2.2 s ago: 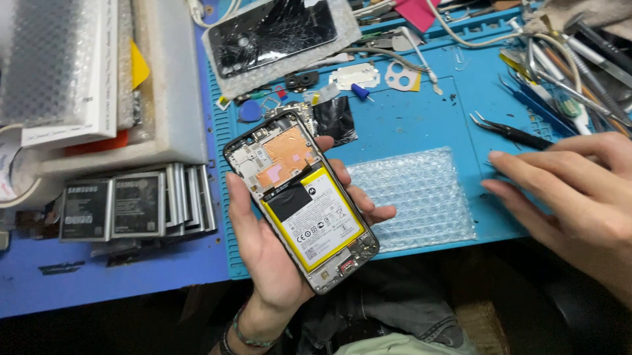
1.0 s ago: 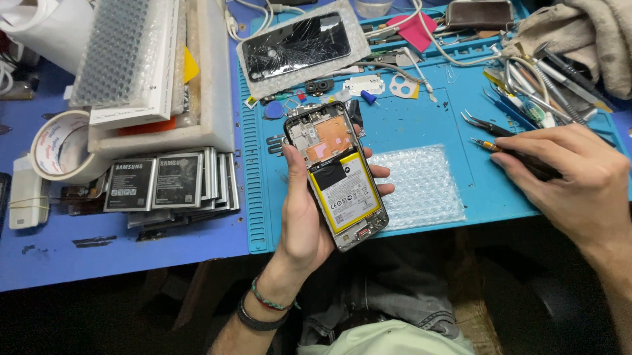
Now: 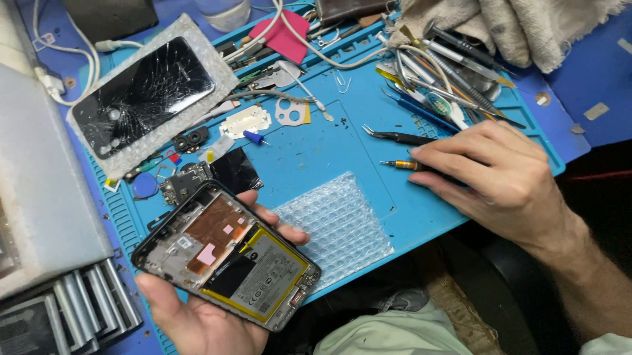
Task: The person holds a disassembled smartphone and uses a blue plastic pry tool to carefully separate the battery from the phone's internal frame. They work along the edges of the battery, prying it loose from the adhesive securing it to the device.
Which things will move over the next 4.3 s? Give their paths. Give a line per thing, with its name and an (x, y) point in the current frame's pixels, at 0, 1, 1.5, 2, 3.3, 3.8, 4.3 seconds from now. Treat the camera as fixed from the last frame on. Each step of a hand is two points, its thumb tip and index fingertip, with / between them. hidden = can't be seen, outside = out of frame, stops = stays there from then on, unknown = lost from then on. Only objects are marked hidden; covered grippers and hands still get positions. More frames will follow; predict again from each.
opened smartphone with yellow-edged battery: (227, 256) (226, 268) (226, 268) (225, 268) (212, 259) (205, 258) (210, 255)
black and gold screwdriver: (436, 172) (407, 122) stops
left hand: (140, 280)/(250, 200) (143, 302)/(243, 207) (139, 302)/(244, 206) (139, 302)/(243, 206) (139, 261)/(228, 196) (127, 258)/(214, 200) (163, 245)/(222, 188)

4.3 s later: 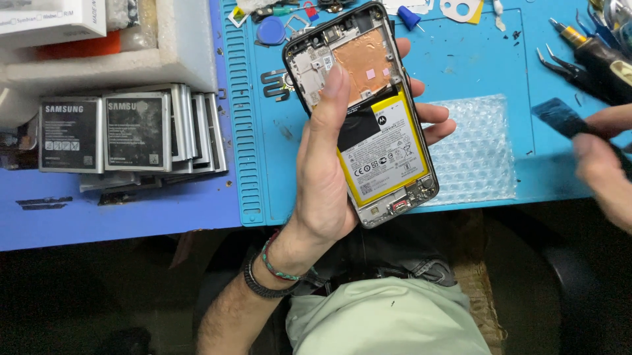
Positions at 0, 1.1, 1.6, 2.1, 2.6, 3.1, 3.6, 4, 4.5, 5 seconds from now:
opened smartphone with yellow-edged battery: (361, 115) (358, 120) (354, 118) (352, 121) (402, 109) (406, 125) (364, 118) (378, 124) (378, 123) (383, 126)
flat dark blue plastic pry tool: (578, 128) (525, 129) (541, 137) (522, 144) (574, 41) (452, 9) (476, 71) (465, 70) (464, 77) (452, 94)
left hand: (332, 76)/(403, 44) (267, 83)/(383, 55) (272, 85)/(384, 53) (262, 157)/(382, 67) (274, 262)/(324, 50) (314, 116)/(408, 74) (247, 75)/(381, 8) (273, 95)/(396, 11) (278, 103)/(398, 13) (282, 122)/(404, 14)
right hand: (586, 143)/(585, 124) (498, 113)/(499, 117) (506, 113)/(496, 130) (460, 148)/(454, 109) (504, 69)/(483, 50) (408, 54)/(364, 52) (460, 73)/(479, 70) (426, 56)/(446, 68) (422, 52)/(434, 65) (422, 61)/(437, 75)

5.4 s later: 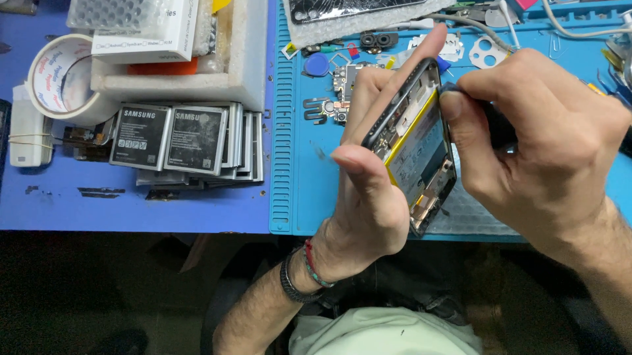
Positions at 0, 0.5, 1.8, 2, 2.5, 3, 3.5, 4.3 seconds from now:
flat dark blue plastic pry tool: (489, 118) (485, 130) (477, 154) (480, 150) (468, 121) (489, 141) (487, 172) (486, 166)
left hand: (357, 150)/(438, 85) (356, 189)/(433, 58) (354, 132)/(443, 71) (358, 135)/(445, 67) (357, 139)/(444, 72) (357, 142)/(443, 71) (363, 149)/(443, 74) (360, 138)/(444, 77)
right hand: (452, 85)/(465, 97) (453, 100)/(463, 115) (447, 119)/(451, 132) (447, 109)/(454, 125) (441, 105)/(457, 106) (451, 111)/(455, 124) (454, 154)/(455, 159) (451, 138)/(454, 147)

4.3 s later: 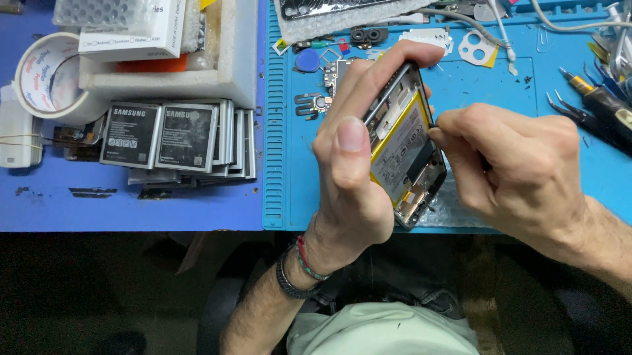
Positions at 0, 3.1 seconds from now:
flat dark blue plastic pry tool: (478, 156) (517, 112)
left hand: (347, 122)/(433, 64) (296, 77)/(377, 62)
right hand: (443, 128)/(446, 137) (621, 231)/(566, 138)

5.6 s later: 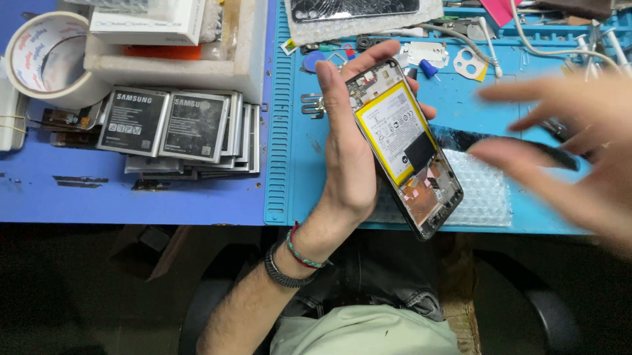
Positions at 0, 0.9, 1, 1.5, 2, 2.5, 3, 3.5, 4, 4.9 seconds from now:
flat dark blue plastic pry tool: (504, 148) (460, 143) (458, 136) (456, 116) (465, 151) (464, 142) (463, 133) (453, 114) (459, 106) (461, 153)
left hand: (319, 70)/(397, 47) (343, 83)/(410, 65) (344, 84)/(411, 66) (347, 94)/(411, 71) (345, 99)/(418, 72) (345, 89)/(408, 68) (353, 93)/(417, 73) (358, 97)/(420, 71) stops
right hand: (475, 157)/(478, 93) (431, 120)/(440, 134) (426, 112)/(439, 128) (418, 95)/(436, 107) (434, 135)/(448, 147) (444, 150)/(450, 146) (439, 125)/(446, 135) (426, 119)/(448, 113) (435, 92)/(439, 100) (444, 152)/(448, 154)

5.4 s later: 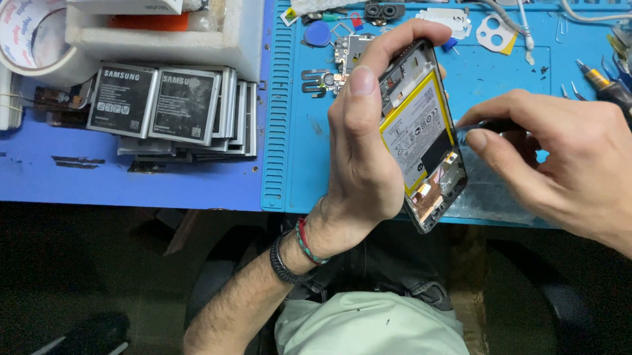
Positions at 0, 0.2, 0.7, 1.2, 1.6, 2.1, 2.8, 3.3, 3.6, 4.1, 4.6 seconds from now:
opened smartphone with yellow-edged battery: (422, 135) (423, 134) (425, 136) (420, 136) (423, 134) (421, 132) (422, 137) (417, 136) (419, 136) (420, 133) (429, 111)
flat dark blue plastic pry tool: (489, 126) (474, 131) (481, 108) (485, 110) (473, 140) (485, 128) (476, 96) (466, 129) (467, 137) (480, 138) (472, 122)
left hand: (359, 77)/(438, 39) (359, 75)/(438, 41) (368, 82)/(446, 47) (368, 87)/(448, 44) (370, 85)/(447, 44) (368, 82)/(449, 45) (371, 87)/(451, 47) (364, 92)/(444, 46) (359, 85)/(437, 46) (360, 82)/(438, 49) (368, 58)/(438, 47)
right hand: (474, 132)/(466, 126) (468, 134)/(472, 137) (466, 98)/(469, 107) (465, 94)/(470, 107) (470, 143)/(473, 146) (468, 112)/(471, 126) (462, 91)/(469, 104) (464, 130)/(469, 146) (465, 141)/(461, 145) (453, 113)/(454, 126) (446, 90)/(446, 105)

